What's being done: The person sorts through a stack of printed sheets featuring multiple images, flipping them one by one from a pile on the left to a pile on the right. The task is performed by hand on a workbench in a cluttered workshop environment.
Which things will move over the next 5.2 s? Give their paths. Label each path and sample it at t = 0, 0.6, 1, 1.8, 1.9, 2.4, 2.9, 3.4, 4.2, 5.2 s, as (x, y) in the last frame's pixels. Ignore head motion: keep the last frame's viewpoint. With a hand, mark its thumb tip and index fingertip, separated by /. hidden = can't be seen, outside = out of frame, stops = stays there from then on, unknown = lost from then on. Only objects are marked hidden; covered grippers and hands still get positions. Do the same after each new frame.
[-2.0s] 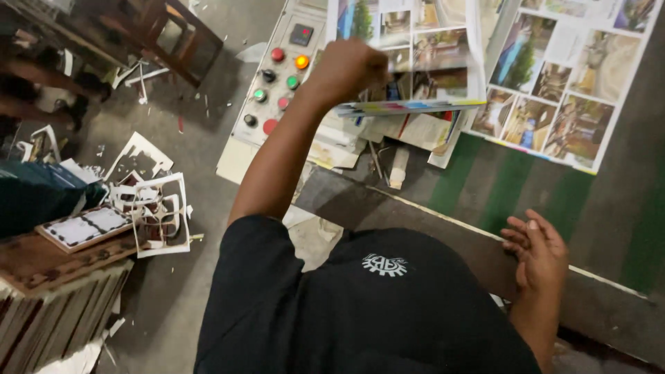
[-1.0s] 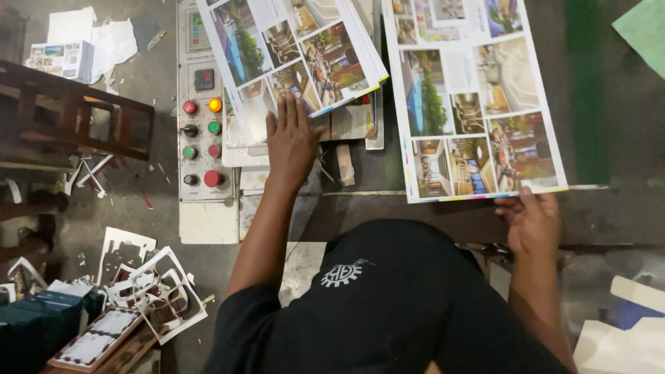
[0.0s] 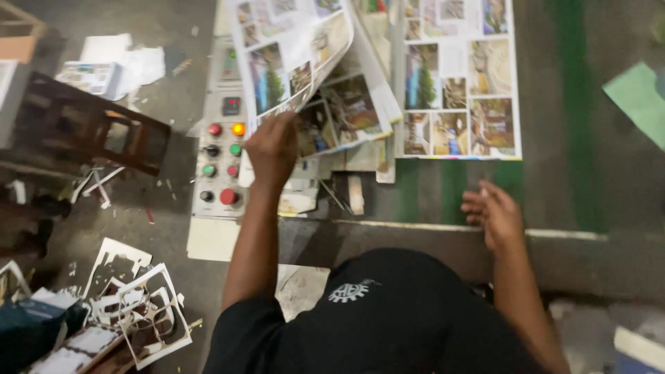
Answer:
printed photo sheet: (289, 47) (380, 102) (474, 136) (468, 108) (481, 90) (481, 90) hidden hidden hidden hidden
printed photo sheet: (348, 104) (348, 104) (348, 104) (312, 74) (304, 72) (386, 106) (465, 132) (469, 148) (467, 89) hidden
printed photo sheet: hidden hidden hidden (359, 118) (359, 118) (359, 118) (320, 77) (321, 80) (348, 95) (480, 155)
printed photo sheet: hidden hidden hidden hidden hidden hidden hidden hidden (271, 92) (316, 73)
left hand: (298, 124)/(298, 118) (391, 192)/(392, 177) (335, 156)/(320, 129) (314, 145)/(317, 132) (306, 136)/(310, 124) (401, 211)/(409, 186) (330, 155)/(328, 136) (332, 154)/(329, 151) (372, 173)/(376, 162) (320, 137)/(321, 136)
right hand: (484, 190)/(481, 181) (457, 180)/(451, 177) (522, 233)/(519, 233) (502, 199)/(499, 196) (501, 202)/(499, 197) (453, 191)/(444, 186) (524, 231)/(522, 225) (517, 238)/(511, 235) (466, 206)/(463, 194) (525, 246)/(522, 239)

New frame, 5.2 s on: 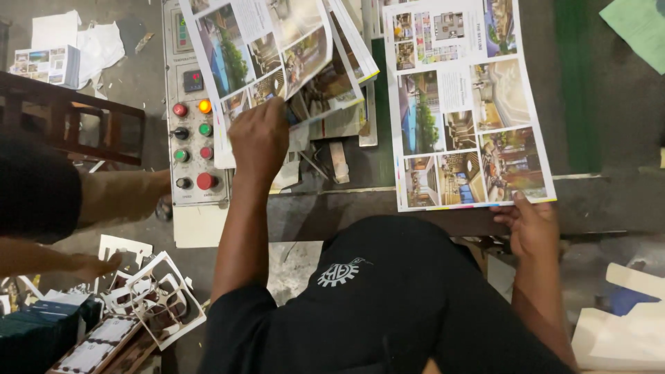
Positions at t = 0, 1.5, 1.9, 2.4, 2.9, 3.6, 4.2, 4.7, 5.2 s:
printed photo sheet: (464, 102) (470, 38) hidden hidden hidden hidden hidden hidden hidden
printed photo sheet: (260, 36) (369, 83) (454, 88) (460, 103) (446, 70) (463, 29) hidden hidden hidden
printed photo sheet: (327, 88) (327, 88) (272, 52) (274, 45) (267, 45) (362, 77) (465, 93) (452, 103) (442, 59)
printed photo sheet: hidden hidden hidden hidden (339, 68) (339, 68) (276, 40) (274, 36) (280, 49)
left hand: (282, 111)/(282, 110) (344, 159)/(346, 144) (305, 133)/(299, 117) (296, 120)/(297, 113) (294, 118)/(291, 108) (361, 155)/(360, 140) (294, 120)/(282, 116) (282, 113)/(283, 120) (305, 137)/(304, 128)
right hand: (518, 193)/(515, 186) (460, 160)/(453, 154) (523, 184)/(521, 175) (518, 197)/(515, 189) (499, 156)/(497, 154) (445, 153)/(438, 148) (531, 194)/(525, 190) (514, 190)/(509, 185) (495, 158)/(492, 155)

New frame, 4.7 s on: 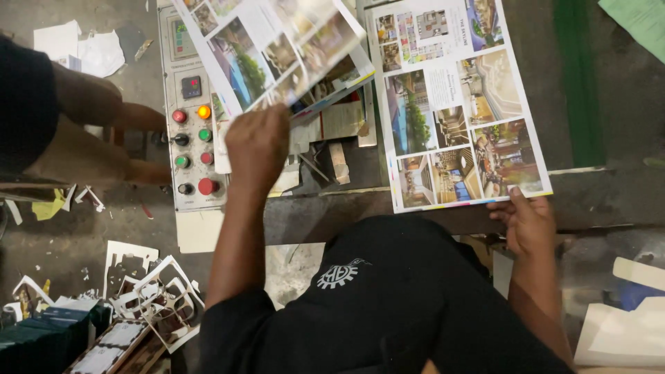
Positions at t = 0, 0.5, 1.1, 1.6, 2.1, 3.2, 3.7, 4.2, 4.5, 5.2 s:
printed photo sheet: (452, 102) (442, 58) (468, 27) hidden hidden hidden hidden hidden hidden hidden
printed photo sheet: (272, 36) (277, 49) (365, 85) (459, 93) (462, 105) (447, 20) hidden hidden hidden hidden
printed photo sheet: hidden hidden (223, 55) (269, 45) (271, 35) (330, 64) (433, 76) (461, 105) (452, 94) outside
printed photo sheet: hidden hidden hidden hidden (332, 79) (332, 79) (332, 79) (275, 34) (279, 40) (289, 43)
left hand: (281, 113)/(282, 120) (304, 137)/(303, 128) (365, 162)/(362, 153) (297, 124)/(281, 113) (276, 104)/(276, 109) (371, 174)/(374, 156) (306, 126)/(278, 97) (284, 113)/(281, 115) (290, 123)/(289, 122) (322, 132)/(321, 122)
right hand: (515, 189)/(511, 184) (496, 157)/(493, 154) (459, 156)/(451, 153) (531, 192)/(534, 182) (518, 196)/(521, 188) (427, 154)/(421, 144) (505, 175)/(502, 165) (517, 197)/(514, 192) (500, 184)/(497, 179) (454, 152)/(447, 140)

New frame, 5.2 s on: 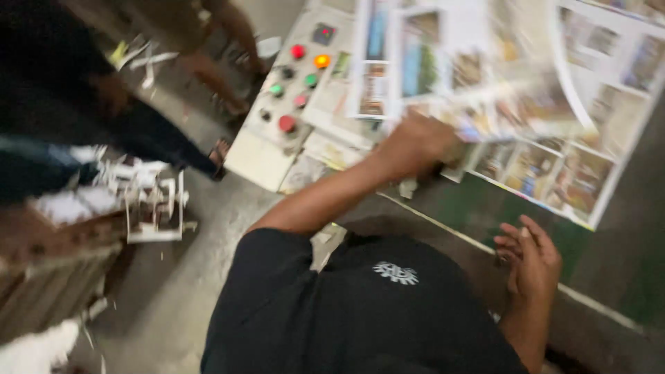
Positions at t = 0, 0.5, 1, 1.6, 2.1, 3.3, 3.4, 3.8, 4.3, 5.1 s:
printed photo sheet: (483, 52) (547, 132) (562, 172) (556, 173) (581, 132) outside hidden hidden hidden hidden
printed photo sheet: (374, 52) (374, 52) (398, 20) (450, 28) (509, 29) (648, 149) (646, 169) (657, 163) outside outside
printed photo sheet: hidden hidden hidden hidden hidden (446, 39) (446, 39) (453, 43) (449, 27) (535, 123)
left hand: (443, 143)/(450, 134) (445, 151)/(453, 135) (415, 101)/(412, 94) (410, 115)/(406, 115) (413, 122)/(412, 122) (438, 141)/(435, 109) (426, 134)/(423, 109) (424, 109)/(422, 110) (417, 104)/(420, 98) (435, 147)/(438, 136)
right hand: (527, 232)/(525, 219) (568, 247)/(571, 236) (573, 286)/(580, 272) (558, 288)/(565, 279) (567, 225)/(568, 220) (555, 270)/(557, 263) (558, 284)/(560, 278) (545, 269)/(546, 264) (541, 241)/(538, 231) (546, 251)/(543, 246)

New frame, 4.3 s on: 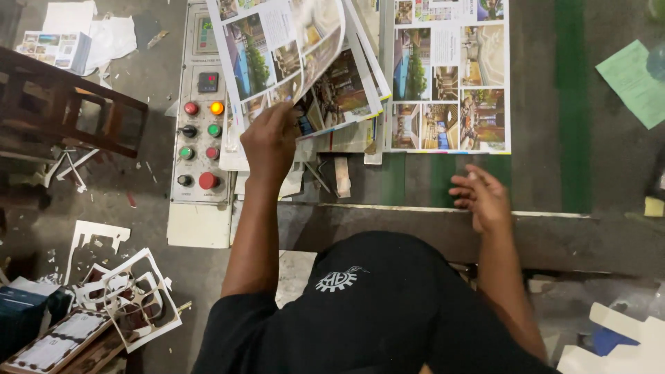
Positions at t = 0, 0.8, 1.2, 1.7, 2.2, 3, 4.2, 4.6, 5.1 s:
printed photo sheet: (281, 42) (404, 84) (459, 114) (452, 97) (443, 61) hidden hidden hidden hidden
printed photo sheet: (338, 88) (338, 88) (290, 53) (295, 59) (301, 63) (450, 95) (449, 60) (449, 60) hidden
printed photo sheet: hidden hidden hidden hidden (229, 81) (229, 81) (279, 54) (345, 84) (448, 96)
left hand: (297, 116)/(297, 110) (340, 142)/(336, 131) (306, 127)/(305, 118) (316, 136)/(313, 131) (328, 138)/(330, 127) (321, 141)/(304, 114) (289, 121)/(289, 109) (376, 181)/(380, 163) (325, 131)/(310, 108)
right hand: (473, 173)/(469, 165) (479, 180)/(476, 177) (516, 213)/(516, 208) (499, 190)/(499, 188) (474, 182)/(474, 170) (521, 198)/(519, 194) (493, 181)/(497, 171) (424, 177)/(419, 164) (497, 190)/(494, 184)

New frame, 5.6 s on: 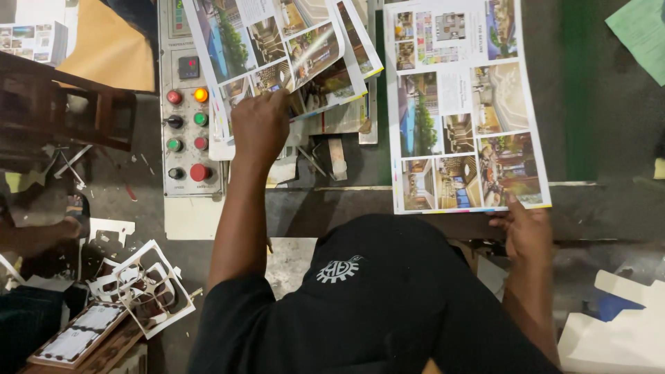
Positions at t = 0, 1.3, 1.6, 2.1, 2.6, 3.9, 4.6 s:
printed photo sheet: (460, 104) (468, 36) hidden hidden hidden hidden hidden
printed photo sheet: (265, 33) (374, 59) (446, 62) (461, 100) (449, 71) hidden hidden
printed photo sheet: (332, 78) (332, 78) (332, 78) (260, 45) (265, 43) (417, 56) (464, 96)
printed photo sheet: hidden hidden hidden hidden hidden (252, 39) (267, 52)
left hand: (283, 104)/(285, 105) (371, 149)/(372, 133) (317, 115)/(286, 83) (281, 101)/(278, 101) (300, 126)/(292, 121) (330, 113)/(320, 94) (291, 117)/(292, 112)
right hand: (512, 197)/(508, 194) (463, 145)/(459, 132) (519, 170)/(520, 156) (525, 190)/(525, 181) (495, 162)/(495, 157) (496, 148)/(497, 136) (516, 191)/(518, 180)

